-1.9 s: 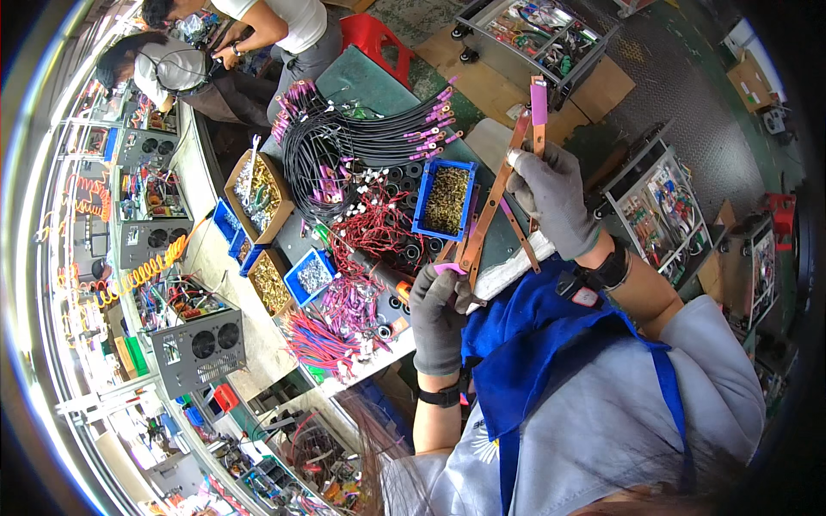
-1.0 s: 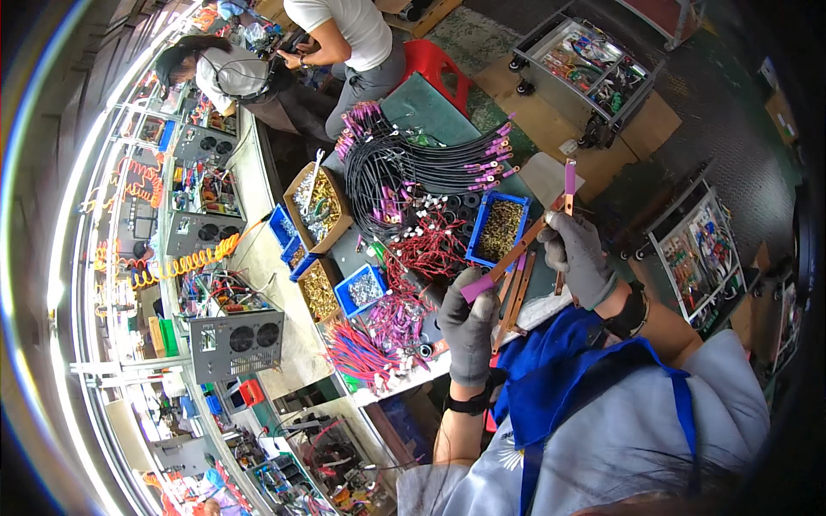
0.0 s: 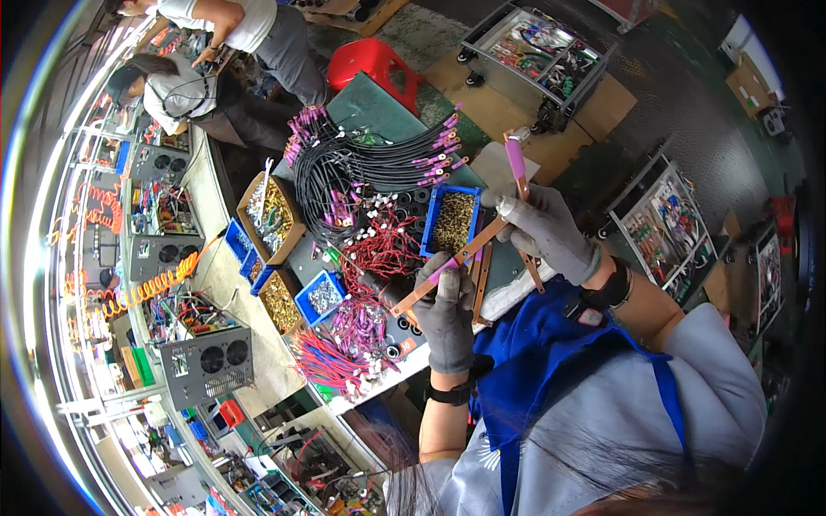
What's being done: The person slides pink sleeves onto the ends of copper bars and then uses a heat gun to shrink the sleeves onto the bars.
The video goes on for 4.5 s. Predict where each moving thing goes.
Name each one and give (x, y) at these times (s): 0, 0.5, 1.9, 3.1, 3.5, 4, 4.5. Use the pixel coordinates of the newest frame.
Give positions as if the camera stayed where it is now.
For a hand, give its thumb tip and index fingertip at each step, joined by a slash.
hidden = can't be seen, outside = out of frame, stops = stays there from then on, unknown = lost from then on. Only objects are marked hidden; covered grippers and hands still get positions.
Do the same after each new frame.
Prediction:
copper bar with pink sleeve: (523, 188) (509, 218) (488, 229) (459, 218) stops
copper bar: (452, 264) (436, 286) (440, 240) (448, 239) stops
copper bar: hidden hidden hidden hidden (536, 232) (522, 219) (511, 268)
pink sleeve: (443, 271) (467, 261) (422, 219) stops
pink sleeve: hidden hidden hidden hidden (477, 304) (490, 294) (486, 272)
left hand: (451, 273)/(448, 255) (472, 264)/(464, 248) (451, 249)/(460, 261) (493, 296)/(486, 300) (469, 302)/(473, 283) (481, 286)/(466, 261) (468, 268)/(449, 247)
right hand: (509, 201)/(495, 210) (495, 241)/(480, 243) (487, 229)/(489, 219) (489, 273)/(495, 283) (543, 222)/(536, 232) (526, 200)/(519, 206) (495, 279)/(505, 272)

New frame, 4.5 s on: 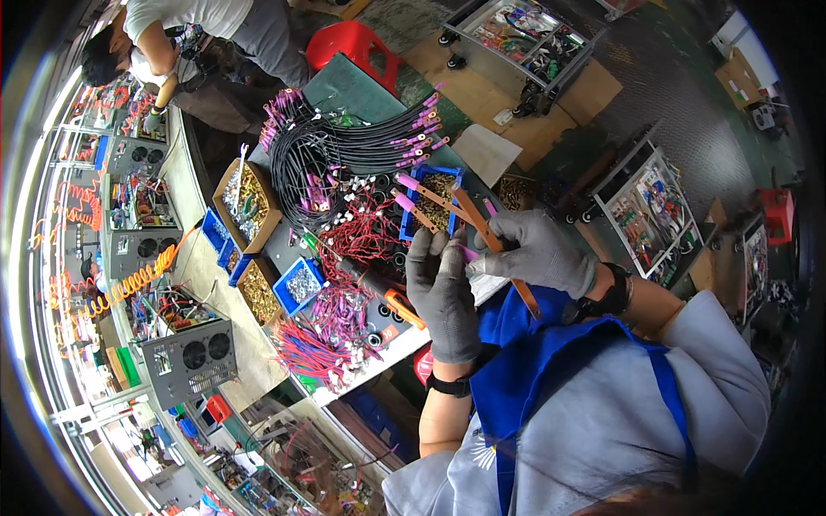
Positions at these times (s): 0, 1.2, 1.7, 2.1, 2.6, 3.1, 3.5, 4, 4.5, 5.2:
copper bar: (497, 252) (528, 187) stops
left hand: (450, 251)/(430, 230) (479, 276)/(477, 257) stops
right hand: (480, 263)/(490, 255) (531, 182)/(512, 181) (534, 184)/(516, 178) (534, 190)/(518, 184) (534, 192)/(516, 188) (536, 194)/(518, 186) (534, 199)/(518, 189) (540, 196)/(519, 183) (536, 192)/(518, 181) (539, 181)/(519, 180)

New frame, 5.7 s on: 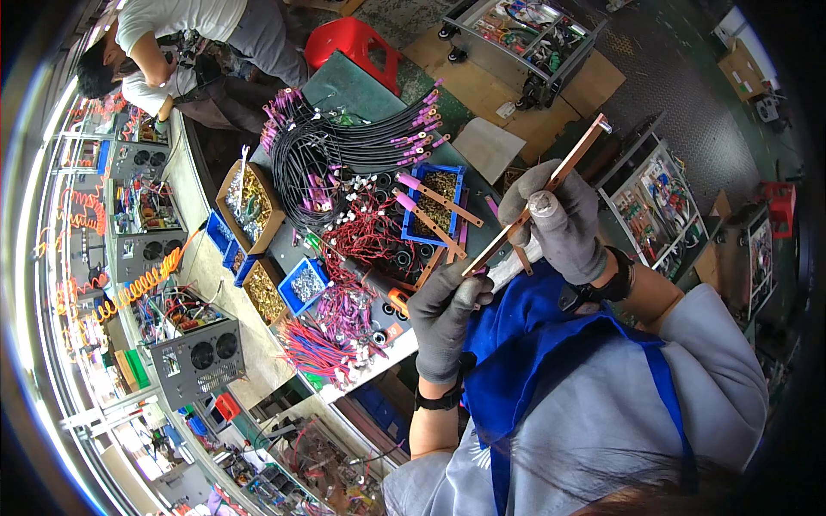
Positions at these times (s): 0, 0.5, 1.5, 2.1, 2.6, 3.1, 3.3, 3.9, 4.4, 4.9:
copper bar: (536, 197) (532, 196) (538, 203) (495, 197) (475, 223) (472, 252) (477, 250) (491, 243) (517, 224) (447, 177)
pink sleeve: (478, 271) (475, 272) (476, 277) (485, 277) (479, 260) (443, 226) (451, 225) (457, 222) (498, 192) (418, 160)
left hand: (475, 284)/(478, 266) (473, 283)/(475, 266) (476, 288)/(477, 271) (474, 286)/(484, 273) (472, 264)/(497, 262) (437, 235)/(456, 208) (439, 230)/(453, 207) (474, 225)/(459, 205) (463, 238)/(442, 218) (429, 211)/(431, 220)
right hand: (543, 197)/(523, 185) (540, 195)/(520, 187) (546, 200)/(526, 192) (489, 214)/(482, 220) (474, 234)/(467, 212) (491, 230)/(480, 213) (478, 263)/(478, 246) (493, 247)/(500, 242) (519, 223)/(517, 227) (446, 176)/(448, 177)

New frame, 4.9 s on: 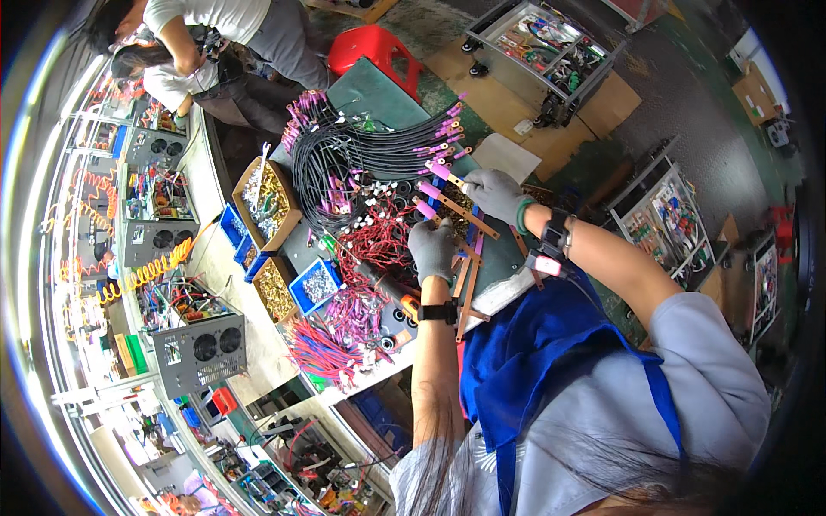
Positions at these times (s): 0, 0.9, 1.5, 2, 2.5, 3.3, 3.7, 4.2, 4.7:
copper bar with pink sleeve: (460, 210) (477, 232) (600, 258) (670, 245) (693, 213) (596, 34) outside (434, 10) (370, 18)
copper bar: (447, 228) (469, 245) (595, 263) (669, 247) (690, 216) (593, 33) outside (433, 10) (369, 17)
copper bar: (467, 188) (486, 226) (603, 254) (670, 244) (693, 211) (600, 37) outside (436, 11) (374, 22)
pink sleeve: (426, 209) (450, 228) (585, 246) (658, 232) (686, 190) (583, 28) outside (416, 17) (352, 32)
pink sleeve: (440, 170) (454, 196) (588, 229) (657, 222) (690, 180) (590, 24) outside (412, 11) (348, 36)
left hand: (447, 221)/(448, 230) (477, 242)/(479, 239) (608, 272)/(603, 258) (674, 259)/(666, 246) (691, 233)/(679, 230) (612, 49)/(620, 56) (550, 9)/(557, 17) (450, 7)/(454, 10) (382, 13)/(385, 19)
right hand: (466, 187)/(467, 189) (480, 232)/(479, 229) (603, 265)/(591, 267) (674, 247)/(665, 259) (690, 210)/(678, 211) (603, 41)/(595, 48) outside/(528, 2) outside outside

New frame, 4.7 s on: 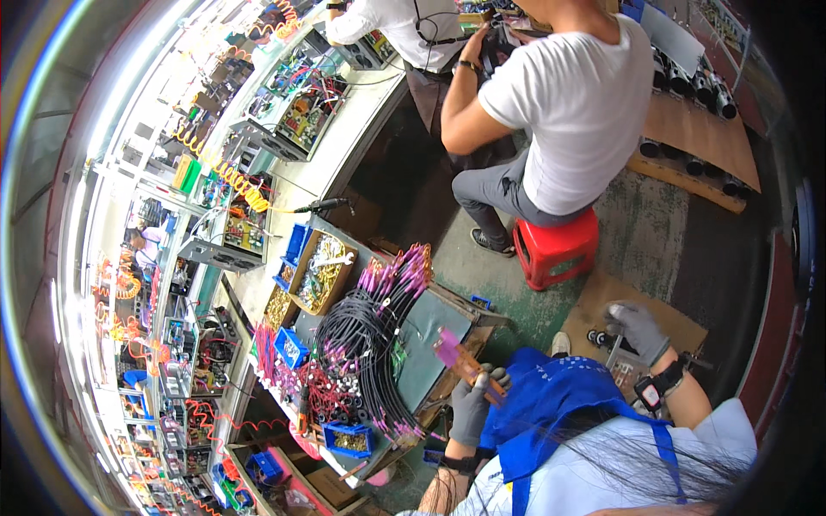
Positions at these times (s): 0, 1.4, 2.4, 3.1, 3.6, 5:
copper bar with pink sleeve: (471, 366) (509, 243) (498, 244) (492, 266) (474, 265) (611, 227)
copper bar: (466, 370) (504, 247) (496, 250) (488, 270) (470, 268) (607, 227)
copper bar: (476, 362) (514, 240) (501, 236) (496, 260) (477, 260) (615, 228)
pink sleeve: (447, 352) (492, 230) (481, 240) (477, 255) (458, 257) hidden
pink sleeve: (450, 339) (497, 218) (483, 221) (481, 241) (459, 241) hidden
left hand: (485, 375)/(490, 367) (522, 252)/(525, 253) (521, 254)/(528, 250) (504, 268)/(516, 266) (489, 276)/(498, 273) (616, 261)/(617, 266)
right hand: (617, 307)/(608, 309) (599, 232)/(596, 236) (488, 247)/(492, 262) (486, 258)/(491, 269) (459, 244)/(463, 254) (624, 212)/(615, 212)

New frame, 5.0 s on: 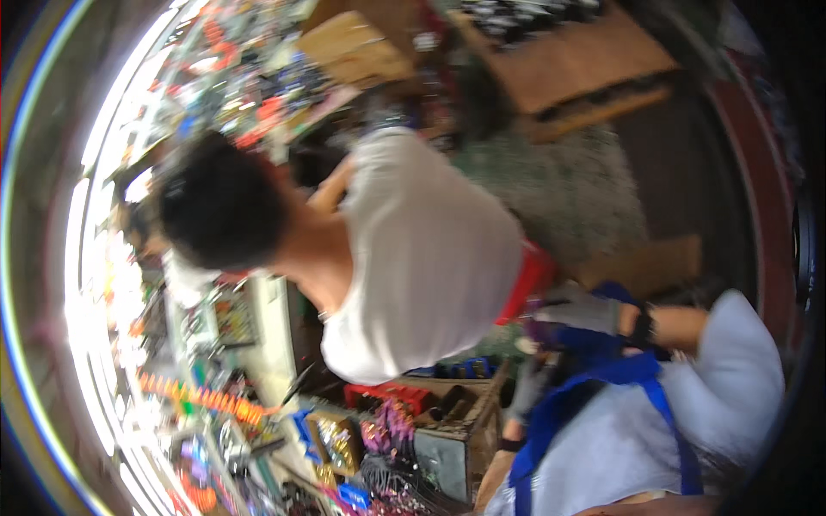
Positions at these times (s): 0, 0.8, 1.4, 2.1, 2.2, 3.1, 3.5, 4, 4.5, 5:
copper bar with pink sleeve: (537, 330) (576, 252) (583, 116) (466, 99) (456, 98) (419, 156) (421, 173) (378, 192) (352, 192) (320, 183)
copper bar: (533, 333) (572, 254) (581, 118) (466, 102) (456, 101) (420, 159) (421, 175) (377, 193) (351, 193) (319, 185)
copper bar: (542, 328) (581, 249) (586, 113) (467, 94) (456, 94) (418, 154) (421, 170) (379, 190) (353, 190) (320, 181)
pink sleeve: hidden (572, 243) (579, 113) (457, 99) (449, 99) (409, 170) (417, 176) (376, 197) (351, 196) (314, 191)
pink sleeve: hidden (580, 225) (580, 102) (453, 92) (443, 92) (403, 165) (414, 174) (376, 195) (352, 196) (312, 190)
left hand: (558, 356)/(563, 352) (589, 281)/(595, 281) (599, 134)/(607, 138) (478, 92)/(485, 92) (468, 91)/(474, 91) (321, 212)/(324, 218) (325, 261)/(327, 266) (343, 248)/(336, 255) (339, 221)/(336, 229) (320, 175)/(325, 174)
right hand: (542, 319)/(534, 316) (584, 231)/(576, 231) (579, 96)/(573, 105) (481, 75)/(483, 83) (464, 81)/(468, 88) (344, 163)/(349, 163) (335, 169)/(335, 166) (326, 248)/(332, 247) (329, 180)/(332, 178) (331, 173)/(342, 175)

